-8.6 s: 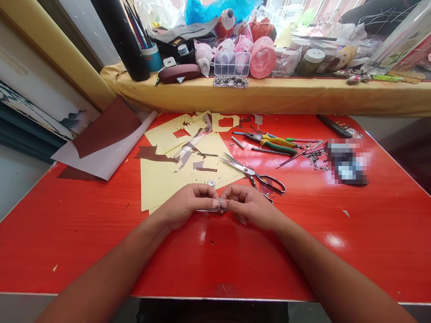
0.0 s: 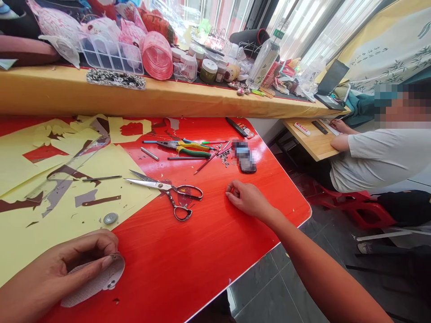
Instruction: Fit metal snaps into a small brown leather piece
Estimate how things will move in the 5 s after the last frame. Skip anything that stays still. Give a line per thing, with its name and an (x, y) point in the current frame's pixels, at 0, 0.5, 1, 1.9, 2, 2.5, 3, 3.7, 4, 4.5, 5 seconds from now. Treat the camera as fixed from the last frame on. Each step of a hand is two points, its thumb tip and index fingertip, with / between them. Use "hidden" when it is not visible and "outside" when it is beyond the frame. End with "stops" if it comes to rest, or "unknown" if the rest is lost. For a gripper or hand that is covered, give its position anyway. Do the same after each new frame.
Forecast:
small brown leather piece with grey backing: hidden (100, 276) (99, 270) (103, 271) (104, 271) (108, 270) (112, 267) (108, 266) (104, 266) (105, 261) (95, 259)
small metal snap part: (226, 193) (222, 205) (144, 254) (118, 268) (121, 259) hidden hidden hidden hidden hidden hidden
right hand: (229, 194)/(229, 194) (224, 204)/(223, 204) (149, 251)/(143, 261) (124, 262)/(122, 268) (127, 256)/(126, 259) (127, 250)/(131, 250) (129, 247)/(134, 247) (122, 248)/(131, 251) (115, 247)/(126, 248) (117, 245)/(126, 245) (109, 242)/(116, 240)

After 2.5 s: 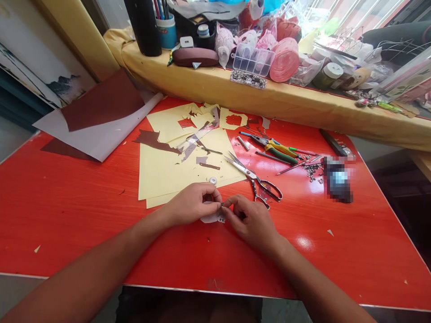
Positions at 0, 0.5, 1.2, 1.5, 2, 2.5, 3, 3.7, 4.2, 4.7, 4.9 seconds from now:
small brown leather piece with grey backing: (213, 214) (214, 214) (215, 212) (213, 210) (213, 208) (209, 202) (210, 204) (211, 200) stops
left hand: (219, 206)/(219, 207) (220, 205)/(219, 208) (225, 205)/(222, 207) (222, 202)/(218, 205) (221, 202)/(218, 201) (218, 194)/(212, 194) (218, 195)/(215, 195) (217, 196)/(214, 196) (216, 194)/(214, 194) (221, 194)/(217, 193) (221, 193)/(217, 192)
right hand: (226, 208)/(226, 210) (226, 207)/(227, 209) (224, 205)/(226, 211) (222, 201)/(224, 206) (222, 201)/(223, 204) (218, 196)/(220, 197) (219, 199)/(224, 199) (218, 199)/(223, 199) (220, 196)/(224, 197) stops

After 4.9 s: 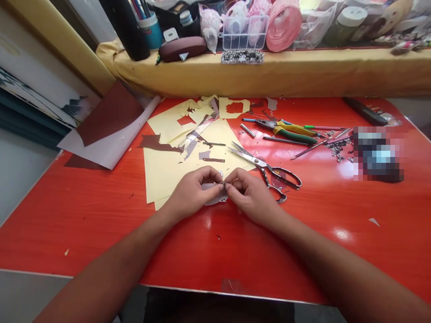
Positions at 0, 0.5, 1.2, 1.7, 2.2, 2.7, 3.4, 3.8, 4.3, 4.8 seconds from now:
small brown leather piece with grey backing: (215, 195) (217, 187) (215, 184) (218, 184) (218, 183) (221, 183) (225, 187) (225, 188) (224, 190) (222, 186)
left hand: (225, 186)/(221, 185) (216, 178)/(217, 175) (216, 174)/(218, 177) (216, 177)/(221, 178) (216, 176)/(221, 178) (216, 174)/(223, 178) (226, 181)/(227, 180) (216, 170)/(224, 166) (221, 182)/(223, 172) (216, 177)/(223, 167)
right hand: (226, 188)/(228, 188) (229, 177)/(222, 177) (226, 183)/(220, 183) (226, 184)/(226, 188) (227, 182)/(221, 183) (230, 178)/(221, 179) (234, 171)/(223, 174) (234, 174)/(236, 185) (231, 175)/(235, 186) (229, 175)/(235, 186)

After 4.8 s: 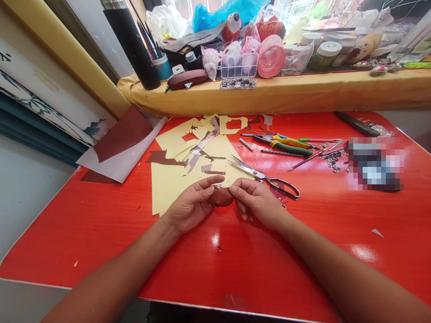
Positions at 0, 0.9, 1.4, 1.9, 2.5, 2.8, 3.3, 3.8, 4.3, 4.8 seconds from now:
small brown leather piece with grey backing: (222, 196) (227, 182) (224, 186) (225, 190) (221, 191) (221, 191) (221, 192) (220, 192) (221, 192) (225, 193)
left hand: (215, 188)/(222, 179) (217, 184)/(216, 177) (224, 188)/(221, 182) (227, 193)/(226, 189) (224, 197)/(231, 186) (224, 197)/(228, 184) (222, 198)/(231, 185) (223, 198)/(228, 187) (225, 196)/(229, 188) (227, 190)/(225, 186)
right hand: (228, 186)/(234, 197) (239, 175)/(239, 176) (228, 193)/(229, 192) (230, 192)/(231, 195) (231, 195)/(232, 198) (230, 194)/(232, 197) (230, 195)/(231, 198) (231, 195)/(232, 198) (231, 193)/(231, 197) (229, 193)/(230, 193)

